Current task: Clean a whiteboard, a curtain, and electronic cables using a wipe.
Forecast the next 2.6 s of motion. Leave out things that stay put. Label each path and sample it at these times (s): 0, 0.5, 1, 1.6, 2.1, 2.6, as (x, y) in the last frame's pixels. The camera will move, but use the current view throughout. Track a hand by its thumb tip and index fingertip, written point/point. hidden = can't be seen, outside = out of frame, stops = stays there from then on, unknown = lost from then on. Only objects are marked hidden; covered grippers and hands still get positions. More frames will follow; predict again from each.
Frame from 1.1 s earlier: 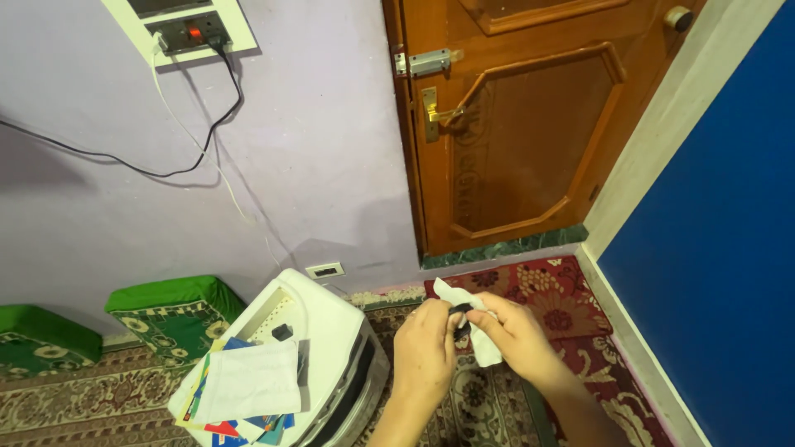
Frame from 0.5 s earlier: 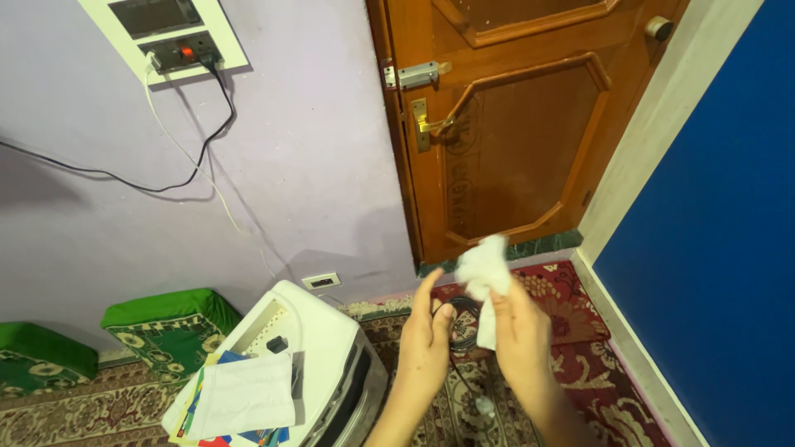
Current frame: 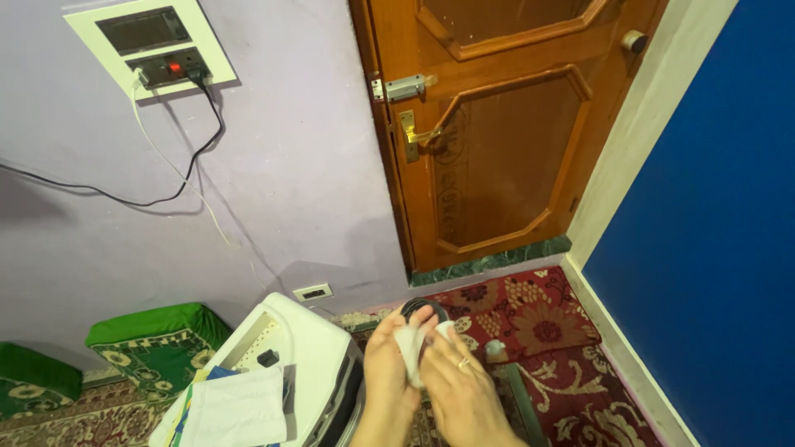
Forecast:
white wipe: (412, 348) (405, 314) (462, 316) (452, 339) (440, 322) (461, 322)
coiled black cable: (425, 314) (433, 326) (441, 338) (440, 348) (451, 356) (439, 346)
left hand: (403, 322)/(414, 309) (420, 329)/(433, 318) (416, 332)/(434, 314) (427, 341)/(443, 322) (434, 342)/(449, 327) (414, 332)/(413, 308)
right hand: (435, 376)/(426, 353) (436, 351)/(427, 325) (474, 336)/(472, 317) (463, 367)/(451, 354) (465, 340)/(460, 314) (470, 356)/(468, 337)

